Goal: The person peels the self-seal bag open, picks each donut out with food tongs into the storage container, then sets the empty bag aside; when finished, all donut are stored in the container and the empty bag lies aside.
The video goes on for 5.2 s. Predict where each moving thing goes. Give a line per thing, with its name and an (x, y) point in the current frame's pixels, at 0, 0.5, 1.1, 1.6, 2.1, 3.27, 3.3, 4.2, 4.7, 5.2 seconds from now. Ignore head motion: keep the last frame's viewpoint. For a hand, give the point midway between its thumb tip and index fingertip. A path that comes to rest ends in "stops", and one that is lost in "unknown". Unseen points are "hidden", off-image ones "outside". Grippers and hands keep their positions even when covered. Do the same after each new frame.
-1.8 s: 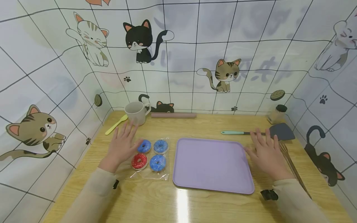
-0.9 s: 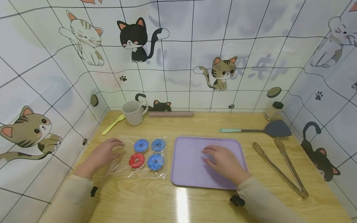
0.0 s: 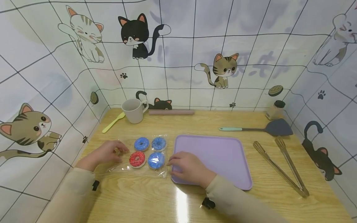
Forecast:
right hand: (172, 170) (163, 177) (166, 175) (167, 172) (169, 170) (172, 170) (172, 170) (166, 162) stops

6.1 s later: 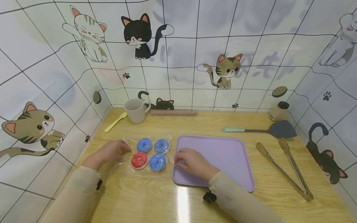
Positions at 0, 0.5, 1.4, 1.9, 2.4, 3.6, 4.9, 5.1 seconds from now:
right hand: (178, 165) (178, 167) (169, 154) (170, 155) (174, 156) (180, 160) (186, 159) (184, 157)

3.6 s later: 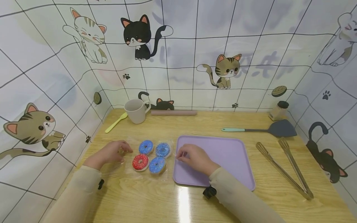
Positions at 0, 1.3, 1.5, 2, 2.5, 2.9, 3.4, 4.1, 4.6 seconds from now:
left hand: (130, 157) (131, 157) (131, 156) (137, 148) (150, 149) stops

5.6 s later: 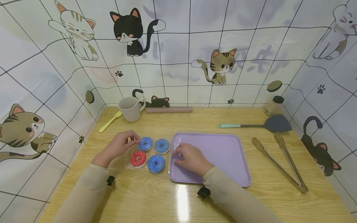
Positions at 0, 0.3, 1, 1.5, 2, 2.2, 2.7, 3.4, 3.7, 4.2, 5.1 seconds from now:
right hand: (176, 160) (175, 160) (173, 159) (173, 159) (174, 160) (174, 160) (172, 152) (173, 146) (190, 145) (225, 149) (275, 156)

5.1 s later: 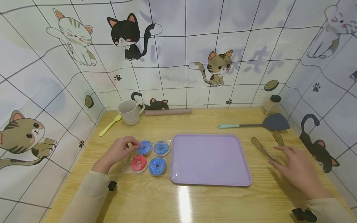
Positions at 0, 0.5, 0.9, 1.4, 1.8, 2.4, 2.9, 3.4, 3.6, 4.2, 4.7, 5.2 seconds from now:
metal food tongs: (272, 154) (280, 159) (281, 159) (278, 158) (266, 154) (230, 152) (205, 152) (192, 153) (189, 153) (192, 150) (197, 154) (187, 152)
right hand: (274, 155) (285, 156) (285, 159) (282, 158) (267, 153) (235, 152) (210, 153) (200, 154) (198, 153) (199, 150) (203, 155) (195, 152)

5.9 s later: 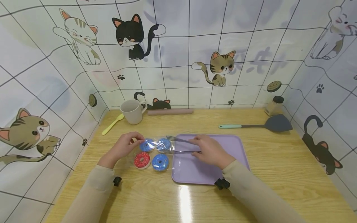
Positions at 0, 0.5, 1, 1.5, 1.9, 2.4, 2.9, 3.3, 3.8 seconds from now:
metal food tongs: (186, 147) (188, 148) (202, 150) (222, 152) (241, 151) (256, 152) (257, 152) (240, 152) (213, 150)
blue sprinkled donut: (163, 145) (163, 146) (174, 146) (192, 147) (210, 144) (225, 143) stops
right hand: (192, 148) (194, 149) (208, 152) (225, 154) (245, 154) (260, 154) (261, 154) (246, 155) (218, 152)

